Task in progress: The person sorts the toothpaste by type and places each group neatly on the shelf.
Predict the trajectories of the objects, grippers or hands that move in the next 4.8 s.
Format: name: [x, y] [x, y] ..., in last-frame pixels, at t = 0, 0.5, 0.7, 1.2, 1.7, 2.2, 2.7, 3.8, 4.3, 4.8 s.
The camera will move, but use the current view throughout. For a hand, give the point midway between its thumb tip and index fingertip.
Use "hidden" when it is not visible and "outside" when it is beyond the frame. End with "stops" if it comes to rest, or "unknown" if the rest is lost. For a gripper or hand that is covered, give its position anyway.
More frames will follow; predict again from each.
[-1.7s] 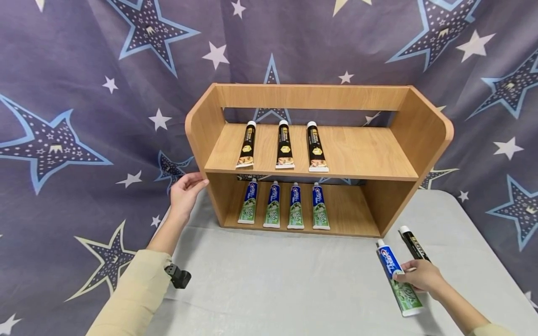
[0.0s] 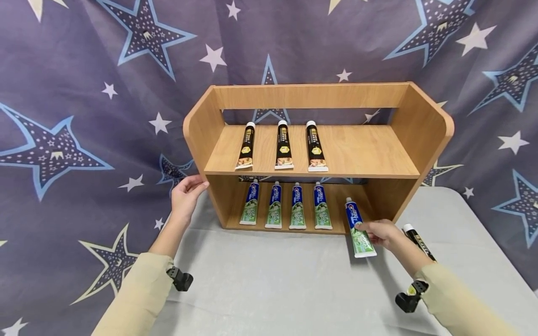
blue and green toothpaste tube: [358, 229] [353, 211] [352, 206] stops
right hand: [353, 230] [351, 212] [350, 206] [349, 205] [343, 207] [346, 205] [346, 206] [354, 227] [382, 242] [408, 241]

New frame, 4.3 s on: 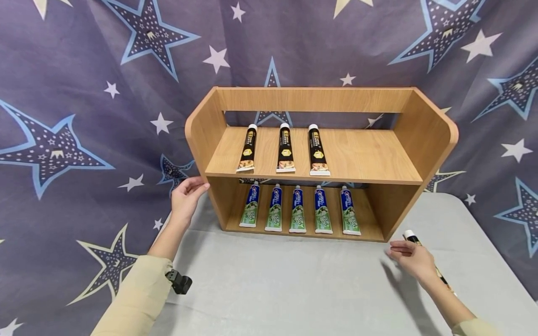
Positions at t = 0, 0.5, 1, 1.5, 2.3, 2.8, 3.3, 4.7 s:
black toothpaste tube: [429, 263] [429, 263] [428, 264] [426, 264] [425, 265] [421, 266] [416, 261] hidden
right hand: [383, 247] [409, 247] [419, 249] [415, 254] [415, 255] [409, 257] [406, 253] unknown

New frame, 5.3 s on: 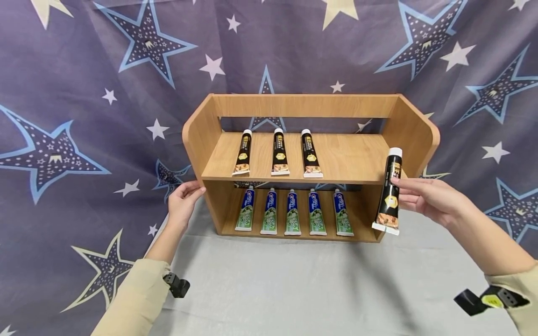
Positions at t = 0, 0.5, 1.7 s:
black toothpaste tube: [390, 192] [374, 174] [344, 156]
right hand: [385, 183] [367, 164] [343, 147]

